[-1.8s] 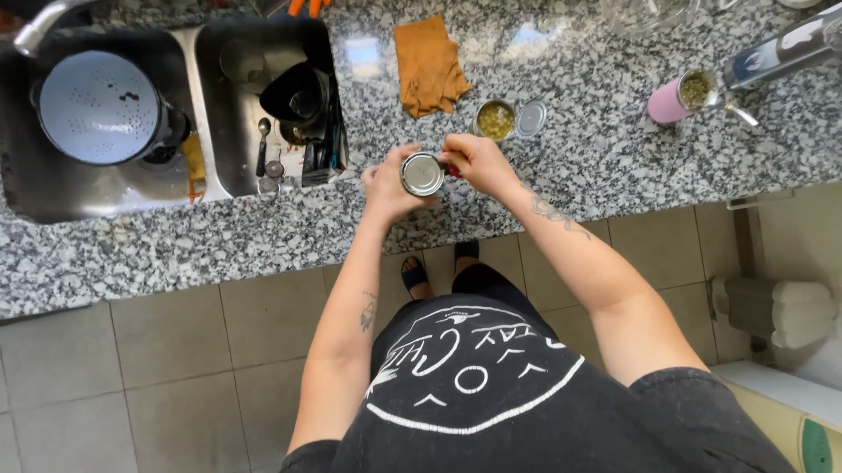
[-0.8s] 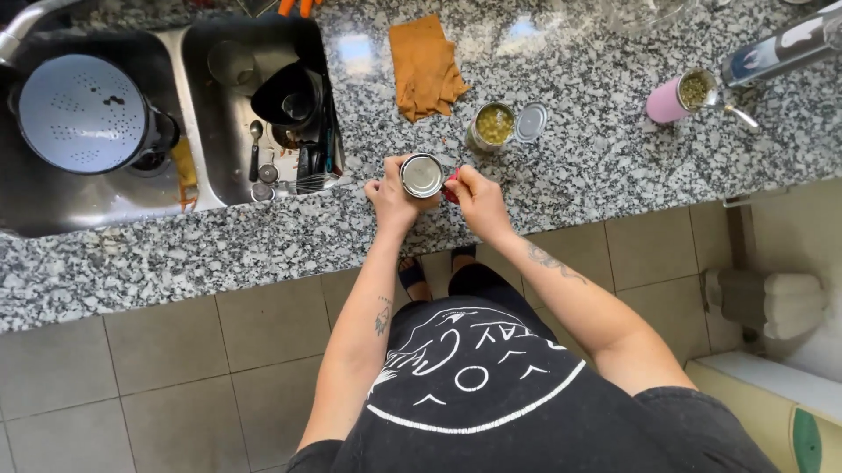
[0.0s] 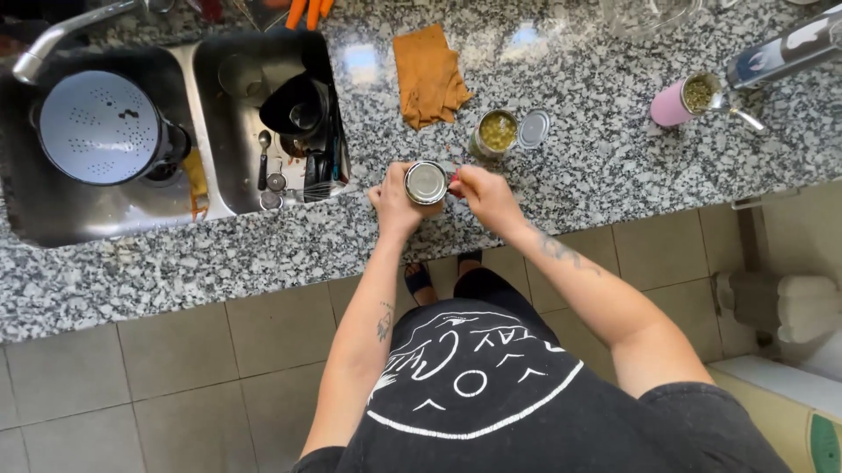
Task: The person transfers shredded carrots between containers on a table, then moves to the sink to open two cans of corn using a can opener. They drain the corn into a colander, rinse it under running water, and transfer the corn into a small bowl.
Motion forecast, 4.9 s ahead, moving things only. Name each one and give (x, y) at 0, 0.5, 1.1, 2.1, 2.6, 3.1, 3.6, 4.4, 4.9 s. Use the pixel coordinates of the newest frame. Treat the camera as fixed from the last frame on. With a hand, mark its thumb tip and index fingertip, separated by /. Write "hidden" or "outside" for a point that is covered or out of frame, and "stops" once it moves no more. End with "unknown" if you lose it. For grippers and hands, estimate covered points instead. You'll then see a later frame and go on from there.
corn can with green label: (425, 184) (426, 185) (426, 185) (430, 168) (416, 190) (358, 202) (93, 186) outside outside
red can opener: (455, 183) (455, 197) (451, 194) (534, 96) stops
yellow corn kernels: hidden hidden hidden hidden (420, 177) (408, 171) (233, 168) (89, 138) (97, 128)
left hand: (447, 205)/(414, 170) (445, 205)/(411, 171) (445, 203)/(409, 174) (433, 187)/(403, 165) (461, 227)/(445, 213) outside outside outside outside
right hand: (450, 182)/(460, 192) (452, 176)/(459, 185) (446, 199)/(456, 207) (464, 207)/(461, 167) (417, 203)/(417, 157) (363, 210)/(379, 169) (158, 209)/(161, 157) (4, 102)/(43, 126) (60, 190)/(85, 147)

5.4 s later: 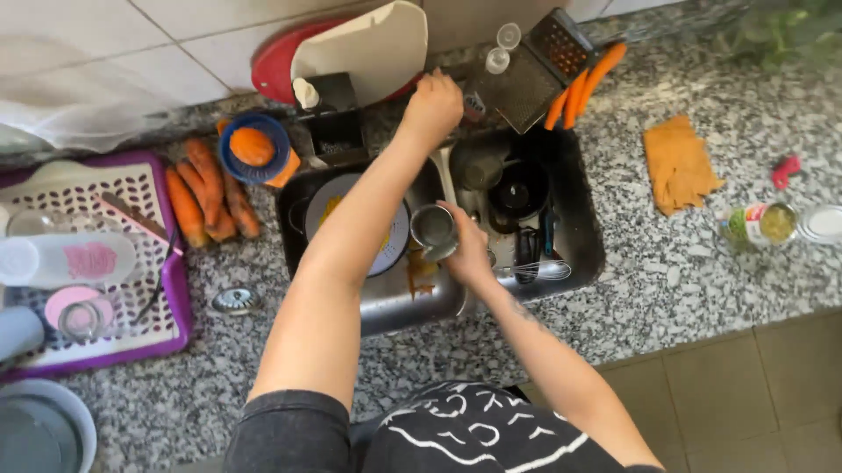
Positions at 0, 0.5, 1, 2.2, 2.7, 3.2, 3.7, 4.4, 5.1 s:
corn can with green label: (434, 230) (402, 223) (397, 243) (486, 256) (638, 210) (649, 209) stops
yellow corn kernels: (331, 208) (331, 208) (331, 208) (331, 208) (331, 208) (331, 208) (370, 223) (359, 228) (371, 233)
chrome faucet spout: (392, 179) (389, 179) (387, 178) (400, 175) (393, 184) (387, 192) (352, 177) (353, 178) (374, 191)
left hand: (443, 94)/(446, 80) (452, 107)/(444, 76) (378, 162)/(377, 145) (365, 174)/(369, 163) (456, 133)/(460, 79) (322, 271)/(320, 261) (369, 227)/(344, 212) (383, 242)/(389, 231) (340, 245)/(347, 228)
right hand: (429, 252)/(438, 205) (399, 243)/(399, 197) (383, 275)/(397, 238) (472, 275)/(500, 235) (614, 232)/(679, 220) (394, 203)/(379, 178) (350, 183)/(344, 159) (348, 181)/(342, 157) (370, 198)/(362, 175)

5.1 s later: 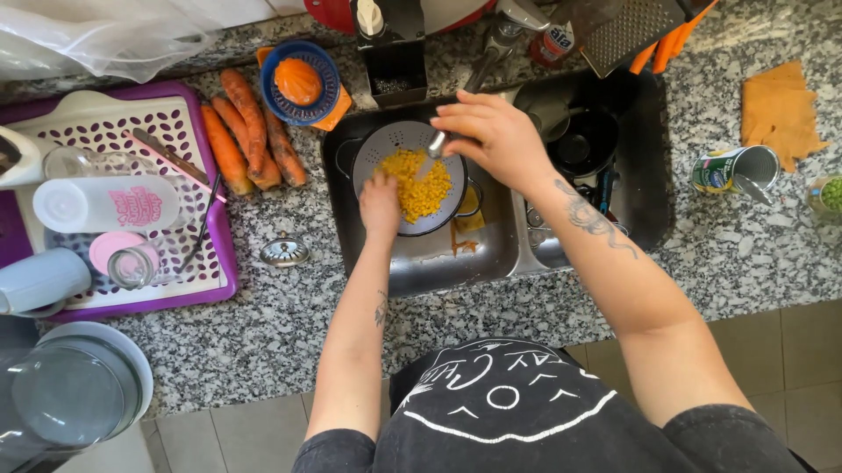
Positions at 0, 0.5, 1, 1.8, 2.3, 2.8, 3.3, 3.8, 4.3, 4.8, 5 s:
chrome faucet spout: (439, 141) (448, 144) (459, 120) stops
small white bowl: hidden hidden hidden (93, 228) (93, 228) (93, 228) (93, 228) (43, 230) (127, 425) (347, 309) (353, 319)
left hand: (384, 197)/(391, 178) (415, 204)/(425, 194) (410, 191)/(406, 164) (432, 287)/(433, 250) (444, 325)/(442, 288) (365, 362)/(353, 337) (91, 294)/(40, 292) (90, 236)/(6, 229) (71, 439)/(132, 387) (279, 321)/(321, 282) (323, 314)/(325, 291)
right hand: (443, 150)/(436, 122) (448, 156)/(444, 128) (526, 78)/(535, 26) (542, 317)/(535, 291) (501, 321)/(487, 307) (445, 357)/(433, 337) (430, 350)/(425, 332) (372, 379)/(372, 362) (297, 419)/(301, 374) (377, 302)/(377, 277) (410, 264)/(411, 243)

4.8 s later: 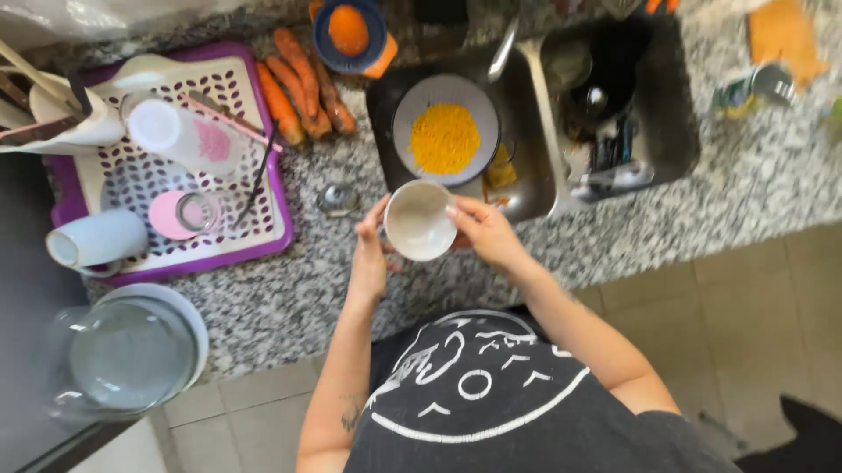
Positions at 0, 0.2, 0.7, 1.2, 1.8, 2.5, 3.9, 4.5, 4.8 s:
light blue colander: (446, 129) (446, 129) (455, 137) (476, 175) (447, 196) (457, 182) (362, 190) (349, 192) (366, 185)
yellow corn kernels: (445, 138) (445, 138) (456, 146) (471, 185) (447, 200) (471, 178) (386, 187) (372, 192) (386, 190)
small white bowl: (421, 219) (426, 231) (383, 287) (364, 249) (356, 254) (369, 258) hidden hidden hidden
round metal sink strainer: (338, 200) (338, 200) (338, 200) (338, 200) (335, 198) (294, 180) stops
left hand: (369, 218)/(391, 201) (400, 224)/(394, 212) (356, 289)/(351, 283) (345, 256)/(332, 245) (312, 231)/(330, 209) (373, 300)/(364, 232) (386, 226)/(360, 173) (380, 228)/(348, 174) (361, 225)/(349, 203)
right hand: (448, 213)/(442, 195) (472, 182)/(468, 167) (498, 158)/(503, 154) (514, 223)/(520, 215) (472, 257)/(488, 250) (487, 247)/(496, 238) (413, 240)/(424, 245) (400, 238)/(411, 247) (411, 234)/(425, 241)

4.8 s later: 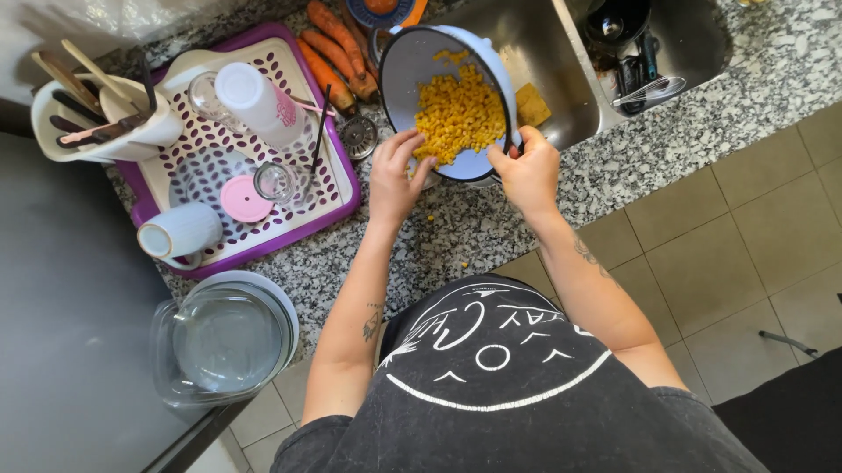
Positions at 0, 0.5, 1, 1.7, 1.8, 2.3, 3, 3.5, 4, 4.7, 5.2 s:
light blue colander: (447, 104) (467, 92) (478, 89) (476, 89) (474, 90) (449, 107) (438, 112) stops
yellow corn kernels: (459, 113) (470, 108) (477, 106) (477, 107) (476, 109) (459, 119) (450, 121) stops
left hand: (436, 159)/(422, 137) (421, 193)/(417, 187) (468, 271)/(463, 266) (460, 251)/(455, 245) (459, 247)/(455, 242) (446, 170)/(412, 118) (450, 164)/(408, 112) (438, 160)/(421, 132) (447, 163)/(426, 130) (443, 164)/(424, 131) (440, 161)/(428, 136)
right hand: (491, 151)/(505, 156) (502, 145)/(516, 149) (502, 144)/(519, 140) (504, 148)/(520, 145) (504, 148)/(520, 145) (487, 158)/(503, 160) (481, 157)/(498, 164) stops

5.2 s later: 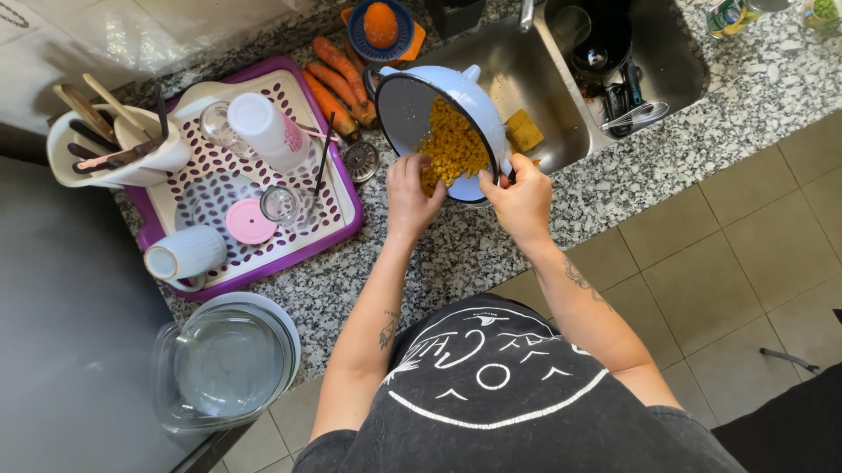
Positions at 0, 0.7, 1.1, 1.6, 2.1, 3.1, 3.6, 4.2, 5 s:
yellow corn kernels: (453, 143) (448, 148) (449, 143) (446, 148) (449, 150) (418, 149) (449, 152) stops
left hand: (440, 181)/(429, 158) (449, 181)/(425, 146) (440, 181)/(424, 157) (436, 181)/(431, 161) (432, 157)/(424, 125) (493, 148)/(491, 134) (446, 182)/(420, 141) (434, 179)/(431, 157) (433, 181)/(431, 165)

